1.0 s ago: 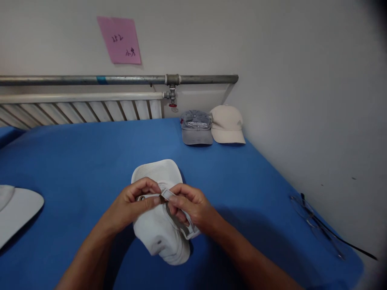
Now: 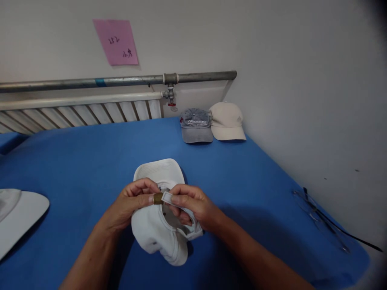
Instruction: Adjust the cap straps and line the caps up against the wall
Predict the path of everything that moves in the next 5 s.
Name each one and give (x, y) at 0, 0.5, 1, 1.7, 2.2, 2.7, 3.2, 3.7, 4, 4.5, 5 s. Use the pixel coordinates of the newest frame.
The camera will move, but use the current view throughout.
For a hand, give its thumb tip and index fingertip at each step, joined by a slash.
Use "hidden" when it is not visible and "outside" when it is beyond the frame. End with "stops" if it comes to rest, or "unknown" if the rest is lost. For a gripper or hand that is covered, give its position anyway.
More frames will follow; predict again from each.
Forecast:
left hand: (157, 198)/(156, 192) (154, 197)/(154, 193) (156, 198)/(155, 194) (160, 195)/(158, 191) (152, 200)/(154, 197) (157, 209)/(158, 206) (158, 207)/(162, 206) (166, 223)/(172, 208) (167, 219)/(174, 205) (169, 212)/(175, 200) (169, 214)/(174, 201)
right hand: (171, 197)/(171, 204) (169, 200)/(172, 204) (169, 201)/(171, 207) (167, 202)/(170, 204) (168, 201)/(169, 206) (169, 208)/(170, 213) (167, 213)/(168, 215) (167, 214)/(168, 216) (169, 211)/(171, 213) (172, 208)/(174, 211) (174, 212)/(176, 212)

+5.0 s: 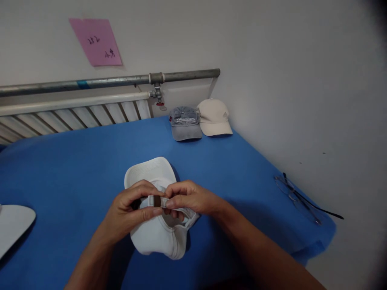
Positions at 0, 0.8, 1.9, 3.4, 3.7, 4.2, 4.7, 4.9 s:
white baseball cap with navy polo logo: (157, 209) (157, 211) (155, 211) (155, 212) (154, 214) stops
left hand: (161, 209)/(164, 195) (158, 215)/(159, 205) (134, 207)/(144, 211) (141, 206)/(135, 214) (156, 218)/(156, 222) (157, 220)/(154, 229) (155, 221)/(151, 229) (151, 227)/(153, 226)
right hand: (165, 206)/(168, 206) (169, 207)/(170, 208) (154, 224)/(154, 212) (166, 213)/(161, 207) (166, 223)/(158, 207) (157, 232)/(162, 224) (155, 221)/(168, 222) (156, 218)/(167, 219)

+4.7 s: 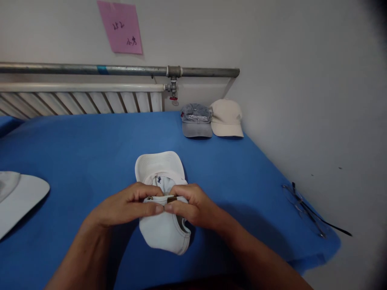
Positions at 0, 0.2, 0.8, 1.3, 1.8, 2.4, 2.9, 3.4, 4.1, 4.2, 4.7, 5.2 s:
white baseball cap with navy polo logo: (162, 203) (162, 202) (161, 204) (164, 202) (166, 200) (167, 200) (168, 199) (168, 199) (168, 200) (167, 200) (167, 201) (170, 207)
left hand: (165, 207)/(159, 215) (161, 212)/(161, 212) (149, 208)/(163, 182) (159, 213)/(158, 215) (163, 182)/(171, 182) (163, 183)/(162, 173) (169, 188)/(164, 176) (172, 189)/(169, 179) (170, 188)/(167, 180) (171, 190)/(168, 181) (164, 192)/(163, 182) (164, 206)/(162, 199)
right hand: (165, 208)/(177, 211) (166, 205)/(175, 208) (159, 204)/(154, 198) (167, 200)/(170, 198) (171, 191)/(173, 193) (175, 191)/(180, 194) (182, 193)/(185, 198) (181, 194)/(181, 201) (176, 192)/(175, 188) (173, 191)/(173, 188) (184, 194)/(181, 192) (184, 215)/(178, 212)

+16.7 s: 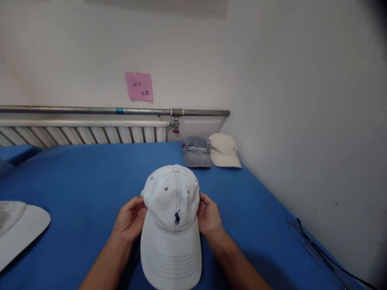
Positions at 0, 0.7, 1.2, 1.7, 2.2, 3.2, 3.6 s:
white baseball cap with navy polo logo: (172, 222) (171, 212) (168, 205) stops
left hand: (147, 198)/(147, 192) (150, 192)/(154, 184) (145, 189)/(147, 182) (145, 188)/(147, 180) stops

